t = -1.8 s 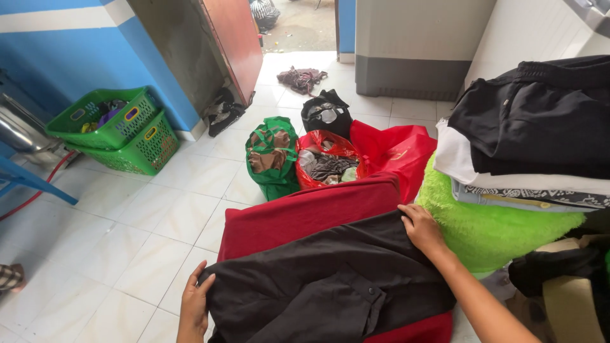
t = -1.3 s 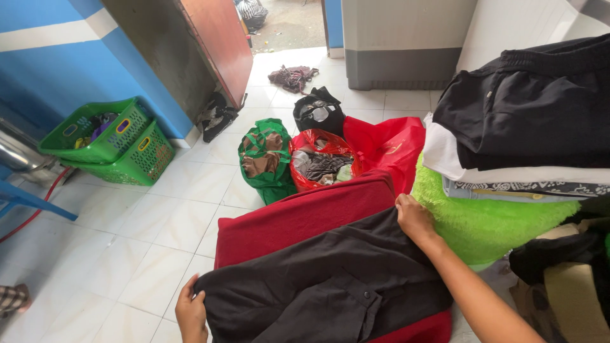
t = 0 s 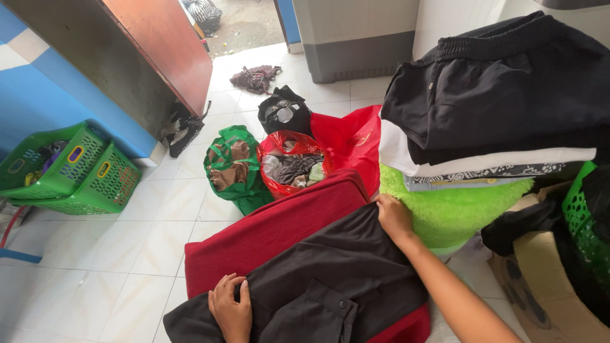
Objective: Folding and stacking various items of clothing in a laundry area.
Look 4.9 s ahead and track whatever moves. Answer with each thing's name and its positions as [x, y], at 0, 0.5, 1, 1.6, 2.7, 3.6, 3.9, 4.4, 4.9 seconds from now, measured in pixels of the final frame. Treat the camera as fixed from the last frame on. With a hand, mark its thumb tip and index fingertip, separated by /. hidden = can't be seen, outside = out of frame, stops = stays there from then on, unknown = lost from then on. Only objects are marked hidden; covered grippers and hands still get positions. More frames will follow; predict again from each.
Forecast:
black button-up shirt: [305, 282] [308, 282] [307, 285] [305, 282] [304, 285] [297, 293] stops
left hand: [245, 282]/[243, 279] [246, 284]/[243, 279] [246, 285]/[243, 280] [245, 286]/[241, 281] [345, 309]/[346, 303] [265, 332]/[246, 308] [266, 331]/[247, 307] stops
right hand: [378, 203]/[376, 202] [306, 273]/[302, 250] [370, 216]/[370, 206] [388, 223]/[388, 226] [422, 264]/[420, 261] [298, 274]/[294, 252] [335, 240]/[335, 215] [366, 211]/[374, 199] [379, 207]/[379, 201]

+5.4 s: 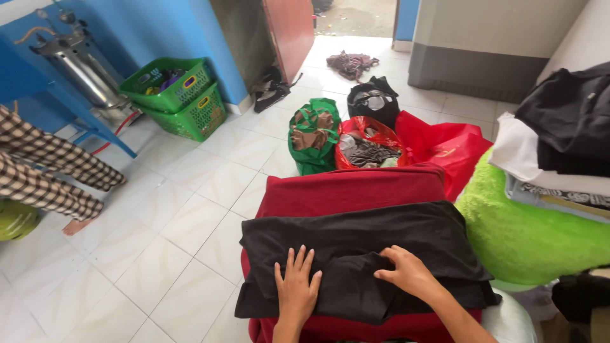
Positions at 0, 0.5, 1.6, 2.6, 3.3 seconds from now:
left hand: [317, 271]/[308, 250] [265, 232]/[263, 226] [248, 232]/[240, 220] [319, 256]/[299, 234] [317, 259]/[299, 237]
right hand: [375, 275]/[378, 249] [432, 228]/[432, 225] [369, 295]/[367, 295] [427, 239]/[431, 217] [426, 221]/[431, 204]

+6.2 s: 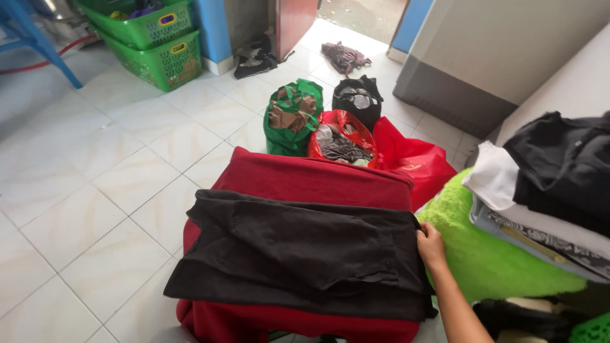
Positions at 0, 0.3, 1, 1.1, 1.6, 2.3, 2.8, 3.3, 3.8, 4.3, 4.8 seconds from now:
black button-up shirt: [305, 254] [313, 255] [322, 258] [330, 255] [320, 259] [331, 262] [295, 256] [312, 255] [346, 261] [329, 262] [323, 264]
right hand: [420, 227]/[419, 222] [424, 222]/[427, 207] [417, 248]/[426, 231] [415, 252]/[425, 234] [433, 271]/[419, 270] [407, 249]/[398, 236] [385, 237]/[386, 220] [382, 258]/[378, 244] [435, 268]/[428, 256] [387, 278]/[406, 244] [375, 282]/[402, 249]

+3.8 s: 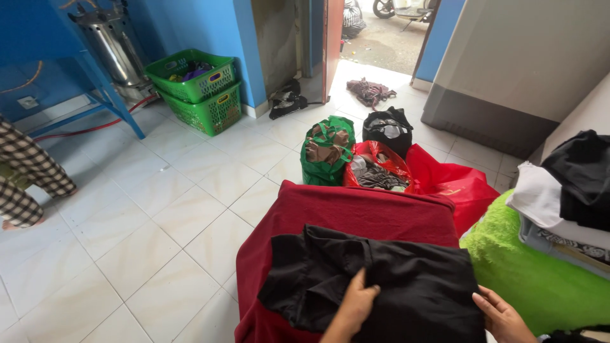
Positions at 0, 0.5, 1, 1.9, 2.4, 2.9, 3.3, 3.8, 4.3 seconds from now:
black button-up shirt: [381, 288] [363, 286] [357, 288] [359, 278] stops
left hand: [378, 286]/[376, 263] [307, 269]/[309, 251] [293, 275]/[286, 249] [338, 270]/[330, 244] [340, 270]/[330, 247] [338, 270]/[324, 246] [338, 270]/[324, 246] [333, 265]/[318, 243] [330, 265]/[313, 244]
right hand: [477, 298]/[469, 285] [422, 303]/[439, 269] [411, 308]/[436, 274] [409, 306]/[430, 273] [409, 305]/[432, 272] [396, 264]/[407, 242] [388, 284]/[400, 257] [405, 281]/[421, 255] [428, 251]/[429, 250]

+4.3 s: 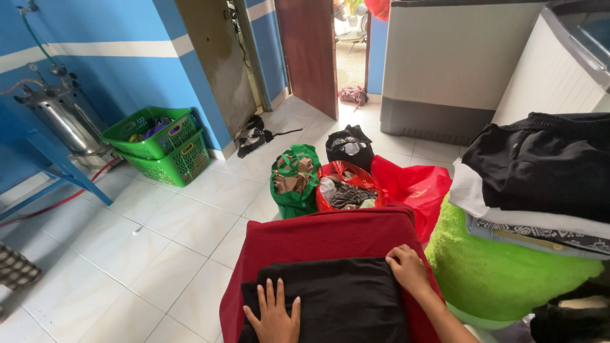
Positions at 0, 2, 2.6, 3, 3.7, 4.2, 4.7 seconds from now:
black button-up shirt: [327, 301] [327, 282] [329, 281] [328, 278] [339, 266] [330, 269] [330, 268]
left hand: [297, 299]/[278, 281] [301, 324]/[290, 304] [339, 326]/[319, 301] [342, 326]/[323, 301] [346, 318]/[333, 299] [341, 308]/[329, 296] [331, 308]/[317, 290]
right hand: [387, 258]/[388, 257] [384, 339]/[381, 304] [340, 328]/[340, 300] [332, 276]/[337, 252] [293, 278]/[288, 255] [331, 227]/[327, 211] [357, 239]/[357, 221]

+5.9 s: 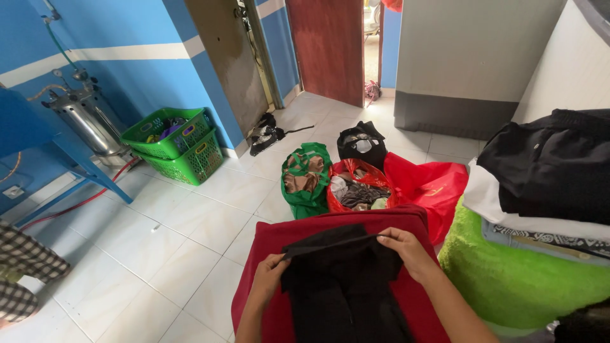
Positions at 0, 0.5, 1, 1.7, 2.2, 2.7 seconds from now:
left hand: [285, 261]/[291, 257] [279, 253]/[283, 237] [296, 259]/[299, 246] [282, 246]/[280, 248] [299, 258]/[290, 252] [301, 253]/[294, 236]
right hand: [379, 240]/[376, 241] [385, 235]/[377, 225] [379, 239]/[368, 225] [372, 243]/[369, 237] [373, 232]/[375, 231] [368, 248]/[364, 229]

